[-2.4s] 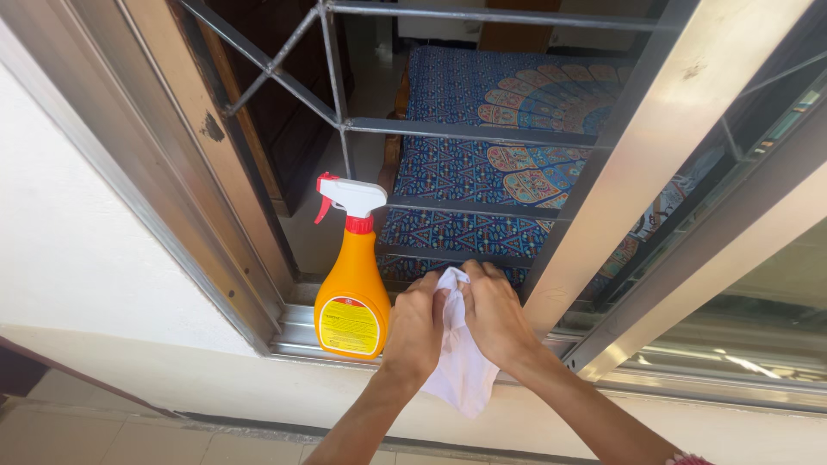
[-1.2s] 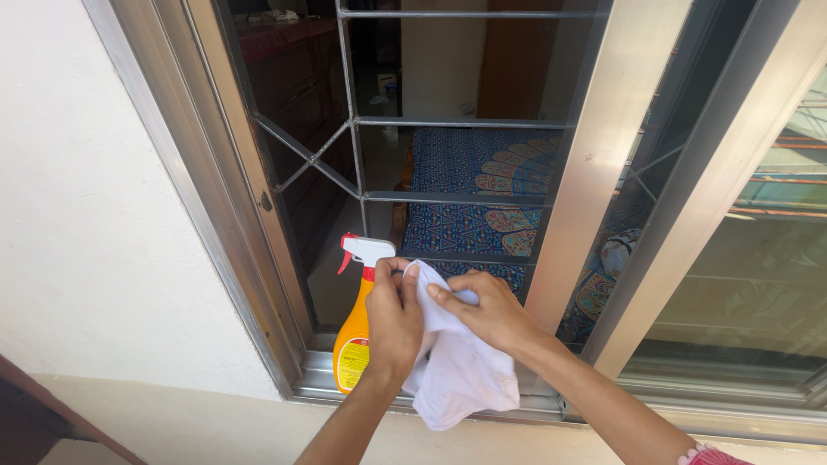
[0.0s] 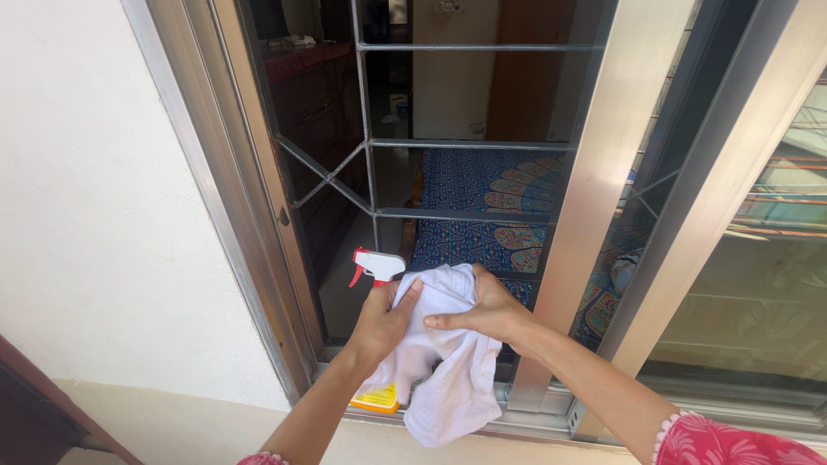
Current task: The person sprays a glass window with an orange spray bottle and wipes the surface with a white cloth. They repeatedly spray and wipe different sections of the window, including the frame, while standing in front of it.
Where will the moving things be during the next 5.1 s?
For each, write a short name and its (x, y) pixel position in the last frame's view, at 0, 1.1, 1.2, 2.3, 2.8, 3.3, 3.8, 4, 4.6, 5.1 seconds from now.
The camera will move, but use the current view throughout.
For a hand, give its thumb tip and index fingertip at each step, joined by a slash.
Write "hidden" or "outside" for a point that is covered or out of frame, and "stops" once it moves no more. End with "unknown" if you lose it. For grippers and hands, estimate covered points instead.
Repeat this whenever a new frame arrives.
orange spray bottle: (379, 333) (379, 333) (379, 333) (379, 333) (358, 330) (354, 330) (352, 335) (354, 331) (453, 377) (634, 396)
white cloth: (446, 351) (459, 370) (459, 367) (442, 347) (440, 345) (440, 344) (433, 348) (449, 360) (603, 423) outside
left hand: (420, 283)/(429, 296) (428, 264)/(439, 280) (425, 262)/(438, 277) (399, 286)/(326, 264) (370, 298)/(324, 265) (368, 295)/(320, 267) (360, 304)/(316, 271) (366, 306)/(321, 265) (523, 352)/(477, 295) outside/(815, 311)
right hand: (429, 323)/(454, 278) (490, 295)/(458, 318) (491, 300)/(465, 307) (438, 297)/(429, 305) (439, 297)/(429, 304) (437, 296)/(428, 305) (429, 303)/(418, 311) (444, 317)/(430, 327) (608, 379)/(579, 382) outside/(825, 339)

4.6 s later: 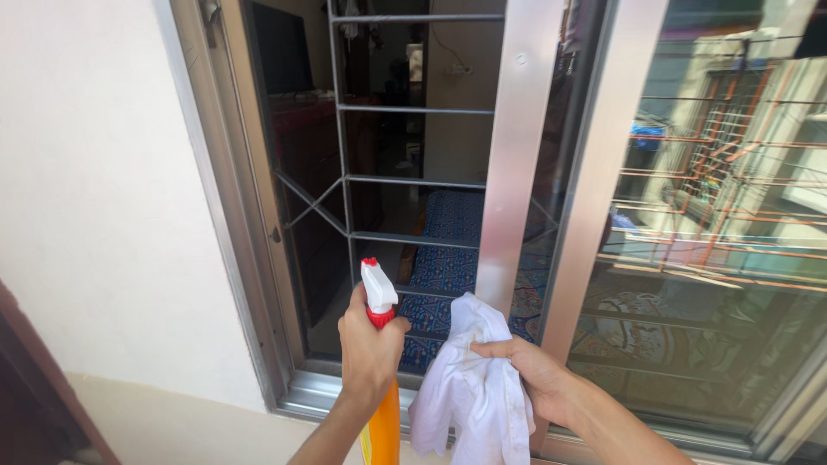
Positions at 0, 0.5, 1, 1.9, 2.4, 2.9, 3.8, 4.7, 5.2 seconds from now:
orange spray bottle: (380, 368) (554, 388) outside outside outside outside outside outside outside
white cloth: (473, 385) (616, 401) outside outside outside outside outside outside outside
left hand: (401, 323)/(375, 285) (582, 315)/(557, 274) outside outside outside outside outside outside outside
right hand: (475, 349)/(460, 356) (641, 312)/(614, 308) outside outside outside outside outside outside outside

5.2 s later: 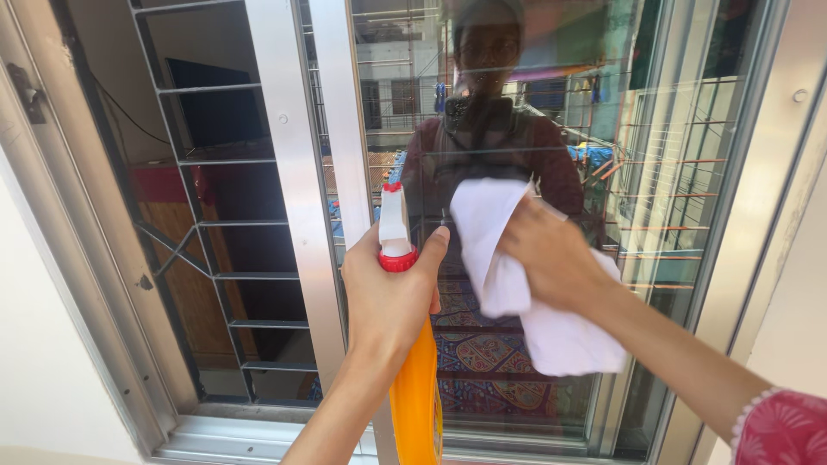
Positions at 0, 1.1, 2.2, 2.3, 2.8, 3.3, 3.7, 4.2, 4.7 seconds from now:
orange spray bottle: (408, 332) (399, 341) (397, 347) (395, 347) (392, 351) (396, 345) (404, 347) (402, 345) (396, 343)
white cloth: (532, 274) (520, 245) (509, 151) (490, 160) (491, 307) (479, 204) (476, 256) (460, 233) (457, 187)
left hand: (443, 231)/(424, 255) (426, 244)/(412, 268) (436, 260)/(420, 279) (434, 263)/(416, 285) (428, 266)/(413, 285) (430, 259)/(413, 283) (440, 265)/(424, 289) (441, 264)/(425, 286) (434, 259)/(418, 283)
right hand: (511, 264)/(482, 228) (499, 235)/(491, 184) (479, 128)/(469, 79) (463, 129)/(444, 86) (477, 294)/(452, 275) (463, 180)/(436, 139) (460, 237)/(443, 210) (440, 221)/(419, 186) (437, 158)/(415, 125)

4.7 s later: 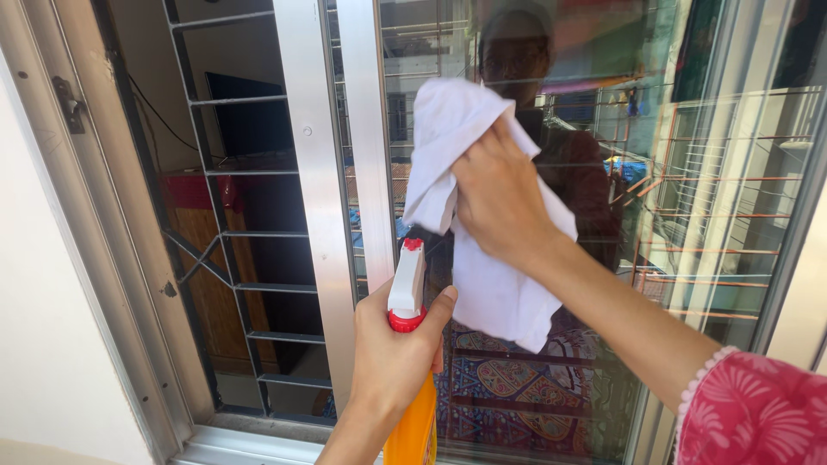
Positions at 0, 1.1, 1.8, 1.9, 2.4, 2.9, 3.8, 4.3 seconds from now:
orange spray bottle: (411, 377) (403, 393) (419, 392) (425, 389) (458, 387) (488, 379) (518, 382) (500, 384)
white cloth: (482, 213) (464, 284) (514, 210) (515, 231) (547, 303) (587, 221) (591, 264) (621, 232)
left hand: (455, 289)/(437, 314) (435, 306)/(426, 313) (460, 309)/(434, 284) (463, 305)/(441, 289) (494, 310)/(471, 285) (526, 300)/(498, 276) (556, 300)/(539, 324) (542, 303)/(520, 319)
right hand: (462, 182)/(440, 148) (442, 265)/(417, 233) (494, 190)/(476, 153) (493, 216)/(476, 175) (534, 289)/(508, 265) (552, 208)/(550, 162) (568, 251)/(547, 220) (590, 206)/(583, 167)

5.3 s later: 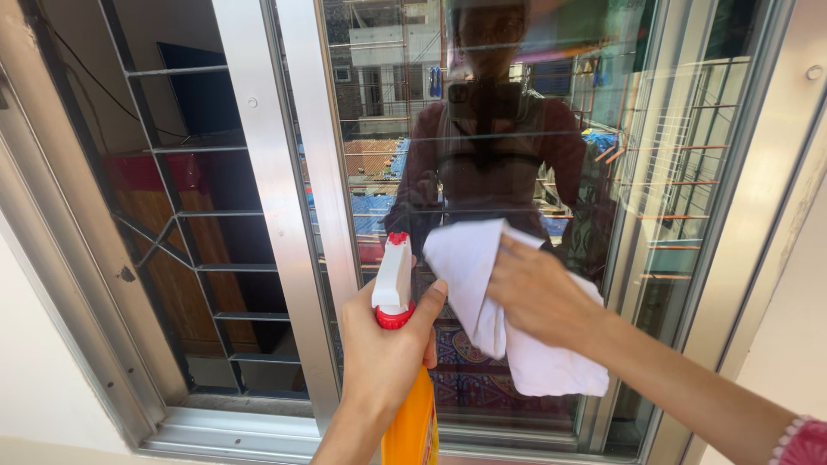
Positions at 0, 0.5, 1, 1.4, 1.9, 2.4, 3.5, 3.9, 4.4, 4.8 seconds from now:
orange spray bottle: (406, 371) (394, 371) (387, 374) (373, 381) (359, 384) (359, 380) (542, 385) (668, 394) (617, 410) (541, 393)
white cloth: (510, 307) (482, 299) (466, 264) (492, 225) (443, 232) (421, 240) (716, 325) (763, 338) (690, 342) (652, 278)
left hand: (442, 284)/(421, 261) (433, 283)/(415, 293) (424, 288)/(408, 268) (412, 291)/(395, 271) (399, 295)/(377, 264) (398, 288)/(379, 267) (605, 300)/(581, 288) (738, 296)/(704, 295) (684, 307)/(620, 271) (595, 291)/(545, 263)
right hand: (506, 297)/(487, 283) (469, 287)/(438, 265) (447, 245)/(419, 209) (474, 199)/(458, 151) (438, 207)/(411, 173) (406, 225)/(373, 186) (672, 309)/(683, 258) (742, 336)/(730, 291) (664, 333)/(645, 294) (641, 257)/(626, 208)

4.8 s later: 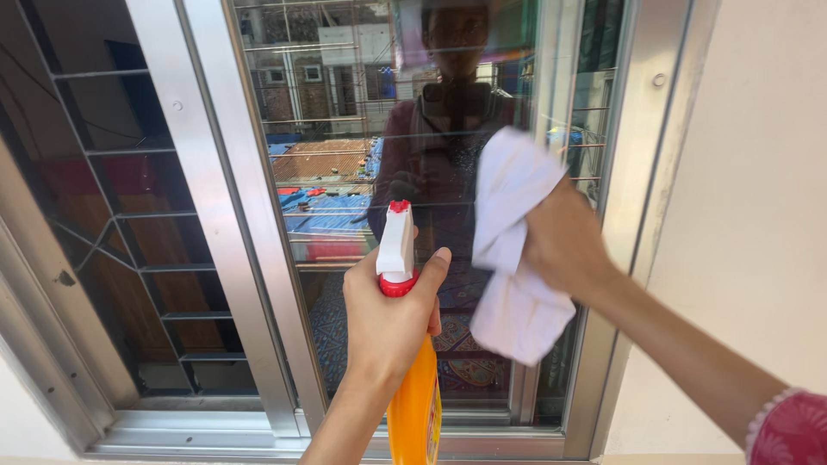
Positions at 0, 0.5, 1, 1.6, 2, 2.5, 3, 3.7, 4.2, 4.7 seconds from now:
orange spray bottle: (410, 338) (384, 339) (377, 341) (399, 335) (399, 335) (383, 331) (381, 328) (369, 327) stops
white cloth: (519, 245) (478, 280) (483, 236) (541, 225) (467, 245) (521, 209) (456, 229) (397, 221) (539, 202) (399, 204)
left hand: (446, 253)/(421, 235) (420, 255)/(399, 237) (409, 261)/(390, 238) (435, 253)/(413, 230) (434, 257)/(412, 231) (413, 248)/(392, 229) (409, 249)/(390, 234) (399, 250)/(382, 268) (391, 246)/(368, 230) (392, 250)/(380, 240)
right hand: (511, 229)/(499, 189) (472, 265)/(447, 240) (457, 226)/(458, 168) (514, 189)/(526, 152) (454, 225)/(434, 185) (497, 180)/(505, 138) (446, 209)/(423, 164) (381, 200)/(363, 151) (504, 170)/(527, 133) (375, 189)/(367, 141)

